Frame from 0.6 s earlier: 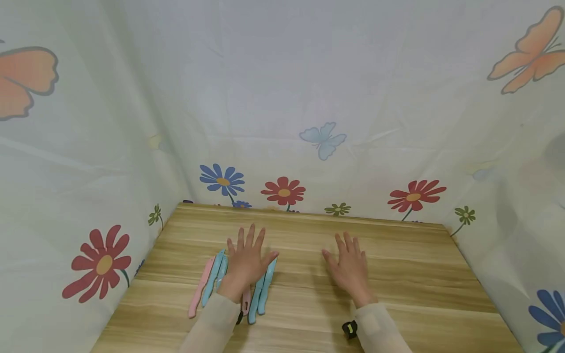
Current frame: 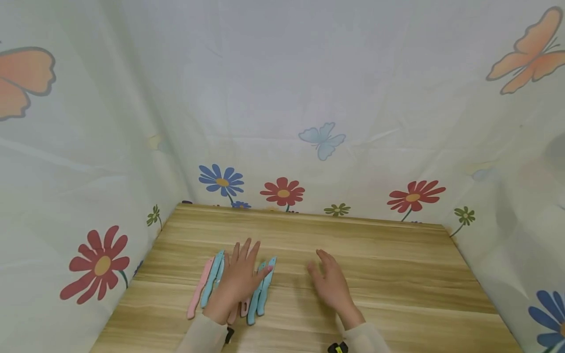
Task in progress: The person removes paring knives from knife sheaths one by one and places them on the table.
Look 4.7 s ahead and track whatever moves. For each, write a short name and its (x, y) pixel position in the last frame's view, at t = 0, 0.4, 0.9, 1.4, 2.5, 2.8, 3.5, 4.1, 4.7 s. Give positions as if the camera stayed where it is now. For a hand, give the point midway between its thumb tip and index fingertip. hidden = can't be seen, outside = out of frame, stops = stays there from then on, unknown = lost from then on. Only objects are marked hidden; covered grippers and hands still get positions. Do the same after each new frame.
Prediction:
blue-handled paring knife: (265, 290) (265, 290) (265, 290) (265, 290) (268, 289) (269, 290) (271, 290) (273, 288) (280, 282)
blue knife sheath: (270, 270) (270, 270) (270, 270) (270, 270) (272, 271) (272, 272) (273, 271) (271, 267) (280, 261)
left hand: (270, 251) (272, 260) (268, 272) (272, 282) (279, 283) (279, 285) (275, 285) (277, 280) (282, 274)
right hand: (317, 254) (305, 265) (296, 273) (285, 282) (281, 286) (282, 286) (284, 286) (286, 284) (292, 278)

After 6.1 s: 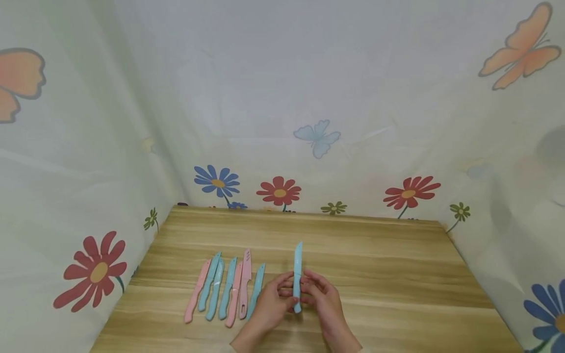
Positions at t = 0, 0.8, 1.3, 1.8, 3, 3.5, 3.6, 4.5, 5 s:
blue knife sheath: (298, 259) (299, 260) (300, 261) (303, 261) (304, 257) (304, 253) (304, 252) (305, 245) (312, 240)
left hand: (301, 282) (301, 284) (302, 285) (304, 293) stops
right hand: (308, 273) (306, 265) (305, 260) (307, 260) (307, 256) (308, 252) (308, 252) (309, 245) (315, 240)

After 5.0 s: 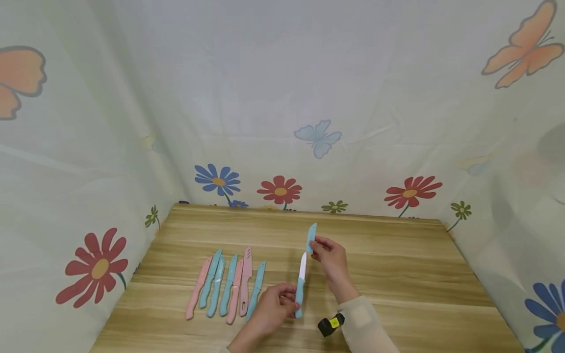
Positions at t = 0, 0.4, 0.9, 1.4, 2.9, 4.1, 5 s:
blue-handled paring knife: (300, 282) (298, 278) (297, 269) (301, 253) (312, 235) stops
left hand: (303, 294) (301, 290) (300, 279) (305, 263) (314, 246) (318, 239) (313, 249)
right hand: (315, 239) (318, 241) (319, 244) (323, 246) (325, 242) (328, 243) (323, 248)

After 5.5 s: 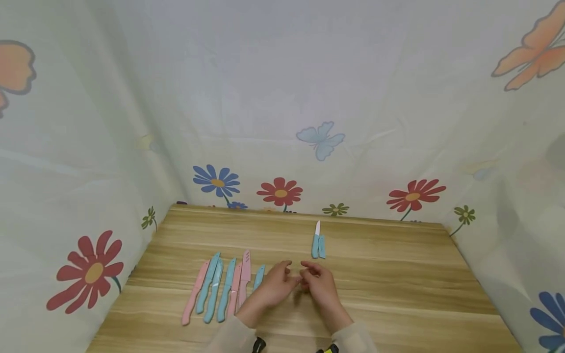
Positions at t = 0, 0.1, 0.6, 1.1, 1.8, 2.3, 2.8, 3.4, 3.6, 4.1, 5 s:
blue-handled paring knife: hidden hidden hidden (257, 295) (257, 298) (257, 298) (260, 300) (260, 299) (261, 297) (269, 293) (291, 293)
blue knife sheath: (260, 277) (260, 277) (260, 277) (260, 277) (260, 279) (259, 280) (259, 280) (258, 279) (260, 277) (268, 272) (293, 270)
left hand: (300, 266) (297, 268) (283, 279) (272, 282) (270, 283) (268, 281) (264, 280) (264, 283) (265, 282) (273, 280) (295, 284)
right hand: (306, 265) (303, 267) (291, 276) (279, 286) (271, 291) (270, 291) (270, 292) (273, 291) (273, 288) (281, 281) (297, 273)

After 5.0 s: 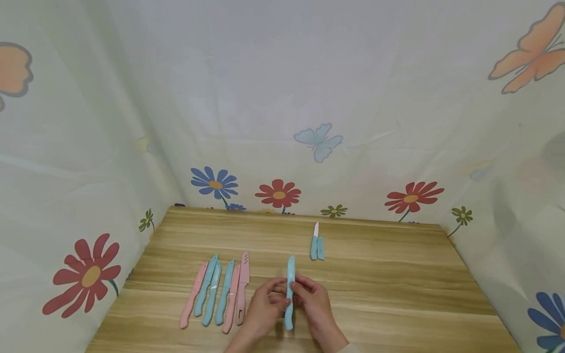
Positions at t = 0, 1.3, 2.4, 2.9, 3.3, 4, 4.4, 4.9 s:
blue knife sheath: (291, 273) (297, 271) (298, 270) (297, 267) (297, 264) (297, 256) (300, 248) (301, 248)
left hand: (294, 286) (299, 300) (299, 302) (298, 303) stops
right hand: (296, 275) (301, 273) (302, 269) (301, 267) (301, 264) (301, 255) (305, 249) (305, 248)

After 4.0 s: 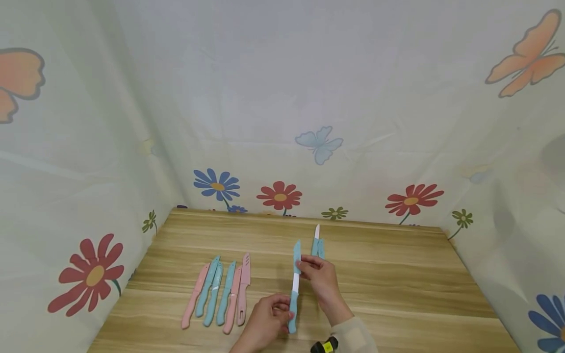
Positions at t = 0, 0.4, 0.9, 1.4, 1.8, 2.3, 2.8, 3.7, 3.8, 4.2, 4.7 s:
blue-handled paring knife: (294, 297) (295, 299) (295, 299) (293, 280) (293, 262) (290, 251) (290, 246) (292, 242) stops
blue knife sheath: (298, 257) (301, 249) (302, 249) (305, 247) (307, 247) (303, 251) (299, 253) stops
left hand: (298, 304) (299, 308) (299, 309) (296, 287) (297, 269) (295, 256) (293, 254) (295, 250) stops
right hand: (302, 257) (306, 250) (306, 250) (309, 248) (310, 248) (308, 250) (305, 255) stops

